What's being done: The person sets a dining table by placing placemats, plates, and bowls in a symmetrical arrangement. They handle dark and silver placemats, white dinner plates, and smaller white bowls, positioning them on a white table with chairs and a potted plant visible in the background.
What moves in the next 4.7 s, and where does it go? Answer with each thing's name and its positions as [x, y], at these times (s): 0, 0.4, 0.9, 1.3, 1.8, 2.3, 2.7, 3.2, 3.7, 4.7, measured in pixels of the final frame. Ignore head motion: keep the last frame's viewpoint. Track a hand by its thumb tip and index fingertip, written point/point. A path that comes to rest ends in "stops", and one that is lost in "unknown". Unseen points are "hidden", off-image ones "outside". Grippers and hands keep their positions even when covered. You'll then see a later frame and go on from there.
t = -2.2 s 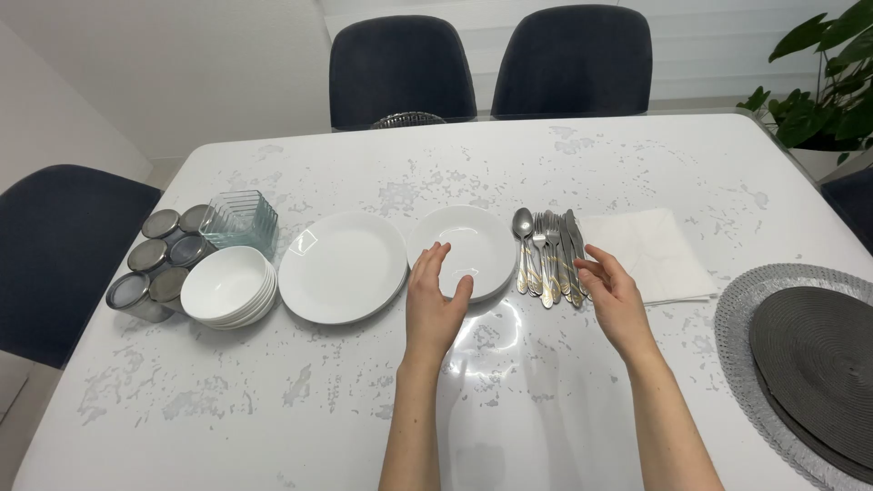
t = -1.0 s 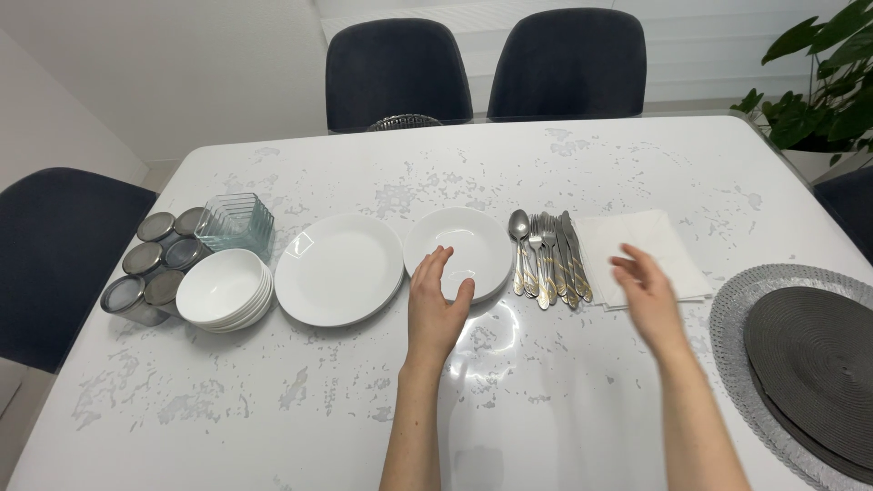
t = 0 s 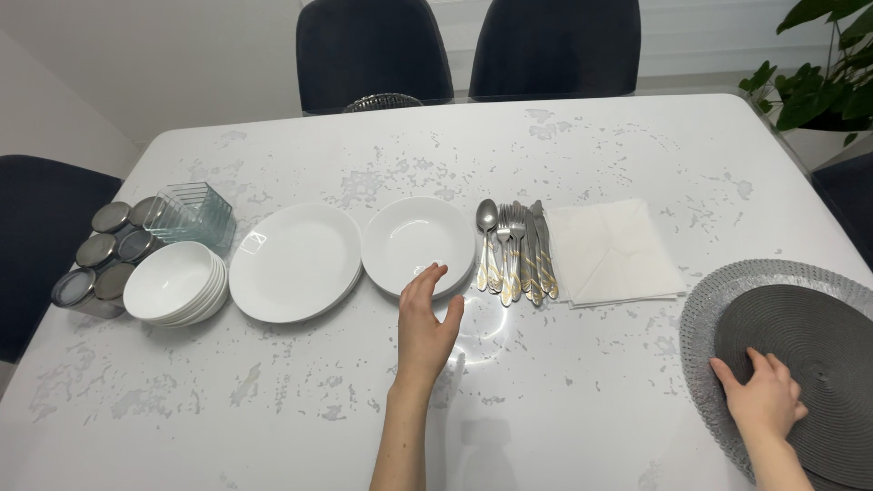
dark gray round woven placemat: [813, 379] [826, 375] [773, 309] [611, 325] [463, 330] [331, 258] [280, 217] [194, 111] [241, 161] [248, 165]
left hand: [456, 298]/[446, 269] [462, 298]/[454, 270] [500, 304]/[497, 281] [512, 324]/[522, 311] [404, 325]/[415, 316] [297, 324]/[311, 313] [285, 295]/[289, 293] [184, 159]/[182, 150] [202, 191]/[208, 194] [189, 195]/[194, 197]
right hand: [716, 359]/[752, 351] [770, 356]/[770, 363] outside/[865, 286] [750, 269]/[721, 264] [569, 340]/[570, 344] [454, 302]/[453, 288] [377, 273]/[377, 269] [344, 249]/[352, 240] [375, 269]/[374, 261] [384, 269]/[383, 263]

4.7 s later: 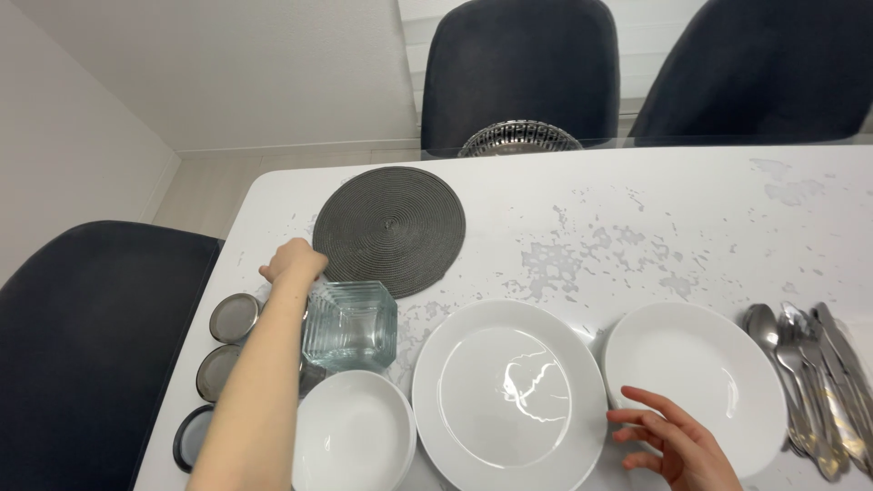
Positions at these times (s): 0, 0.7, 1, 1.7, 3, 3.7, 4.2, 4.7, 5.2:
left hand: [312, 264]/[313, 263] [485, 381]/[493, 370] outside outside outside outside outside outside outside
right hand: [644, 413]/[621, 393] outside/[764, 480] outside outside outside outside outside outside outside

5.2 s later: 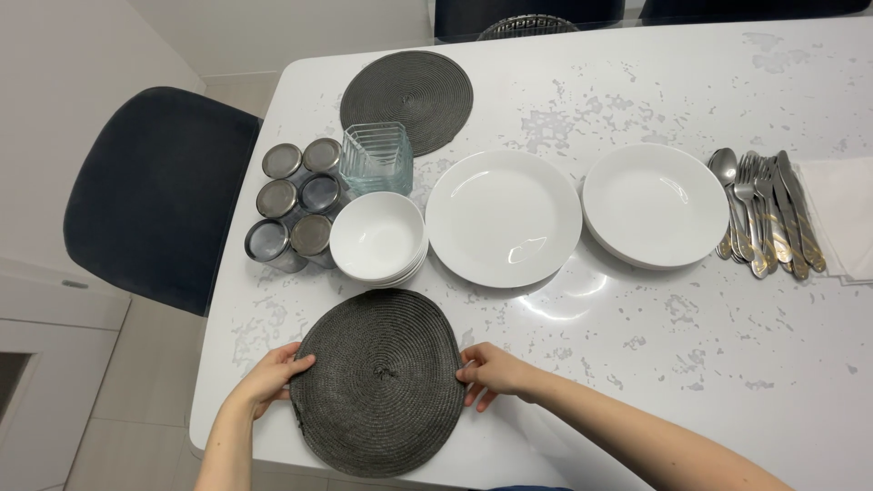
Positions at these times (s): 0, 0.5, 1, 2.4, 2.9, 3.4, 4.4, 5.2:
dark gray round woven placemat with frayed edge: [379, 379] [362, 375] [361, 374] [371, 378] stops
left hand: [314, 356]/[316, 345] [289, 351]/[288, 348] [278, 353]/[279, 347] [648, 306]/[654, 293] [669, 316]/[671, 304] [650, 318]/[655, 307] [734, 331]/[742, 317] [840, 360]/outside
right hand: [457, 374]/[456, 379] [438, 372]/[443, 385] [442, 363]/[447, 381] outside outside outside outside outside

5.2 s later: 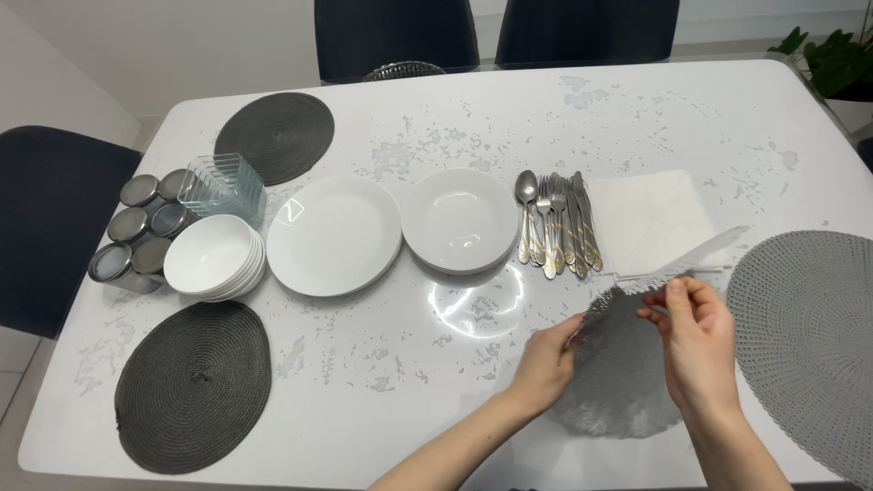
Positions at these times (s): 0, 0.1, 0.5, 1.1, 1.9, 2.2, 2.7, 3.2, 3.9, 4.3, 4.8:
silver fringed round placemat: [630, 348] [616, 348] [586, 337] [583, 325] [473, 390] [450, 391] [442, 372] [446, 371] [441, 369] [432, 369] [431, 368]
left hand: [576, 339]/[598, 321] [549, 346]/[584, 324] [518, 338]/[530, 339] [523, 315]/[518, 330] [336, 359]/[338, 351] [339, 370]/[344, 356] [357, 373]/[359, 364] [347, 361]/[342, 358] [276, 366]/[262, 342] stops
right hand: [677, 283]/[666, 286] [664, 281]/[659, 284] [620, 329]/[679, 328] [636, 308]/[653, 316] [591, 341]/[590, 335] [555, 358]/[552, 353] [533, 362]/[532, 355] [539, 360]/[555, 346] [536, 359]/[542, 353] [526, 361]/[537, 358] [524, 358]/[548, 344]

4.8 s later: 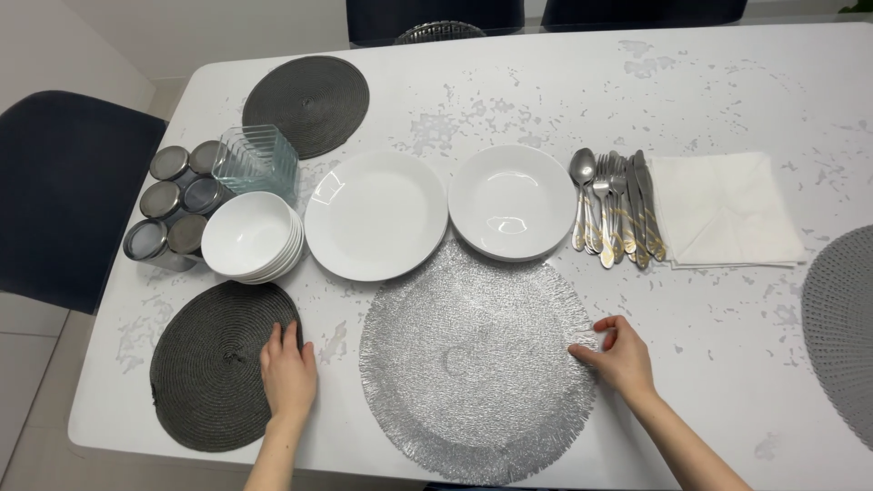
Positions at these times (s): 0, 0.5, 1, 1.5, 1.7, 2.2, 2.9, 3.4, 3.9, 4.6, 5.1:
silver lattice round placemat: [843, 330] [843, 330] outside outside outside outside [732, 335] [671, 349] [668, 344] [595, 261] [544, 124]
left hand: [307, 345]/[292, 323] [401, 303]/[410, 289] [506, 310]/[513, 293] [504, 316]/[514, 301] [502, 315]/[513, 303] [540, 305]/[556, 297] [651, 390]/[682, 334] [598, 357]/[628, 305] [600, 348]/[622, 304] [464, 255]/[473, 247] [426, 201]/[397, 210]
right hand: [570, 349]/[595, 334] [773, 310]/[775, 312] [789, 326]/[810, 327] [816, 323]/[816, 328] [854, 314]/[856, 323] outside [783, 305]/[781, 318] [690, 351]/[775, 360] [726, 341]/[770, 367] [739, 285]/[718, 278] [666, 174]/[655, 154]

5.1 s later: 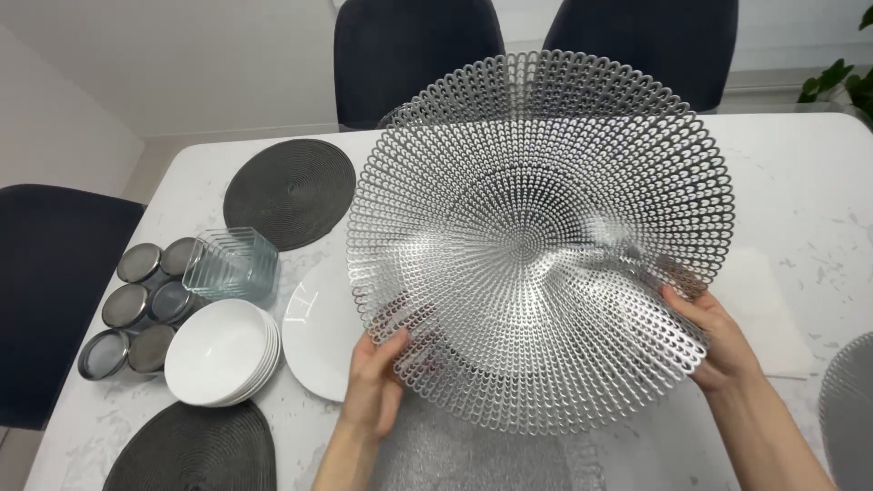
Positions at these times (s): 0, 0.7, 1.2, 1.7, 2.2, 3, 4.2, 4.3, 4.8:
silver fringed round placemat: [477, 457] [477, 457] [477, 457] [477, 457] [477, 457] [477, 457] [477, 457] outside outside
silver lattice round placemat: [535, 248] [467, 168] [462, 179] [463, 187] [454, 185] [449, 193] stops
left hand: [410, 335]/[381, 321] [415, 216]/[403, 204] [392, 233]/[382, 229] [367, 223]/[343, 215] [345, 222]/[322, 221] [332, 250]/[331, 240] [395, 437]/[378, 418] stops
right hand: [664, 292]/[651, 266] [566, 169]/[566, 163] [550, 213]/[559, 206] [548, 232]/[559, 230] [535, 245]/[548, 235] [572, 238]/[568, 231] [574, 418]/[575, 418] [573, 414]/[574, 419] [569, 401]/[574, 402]

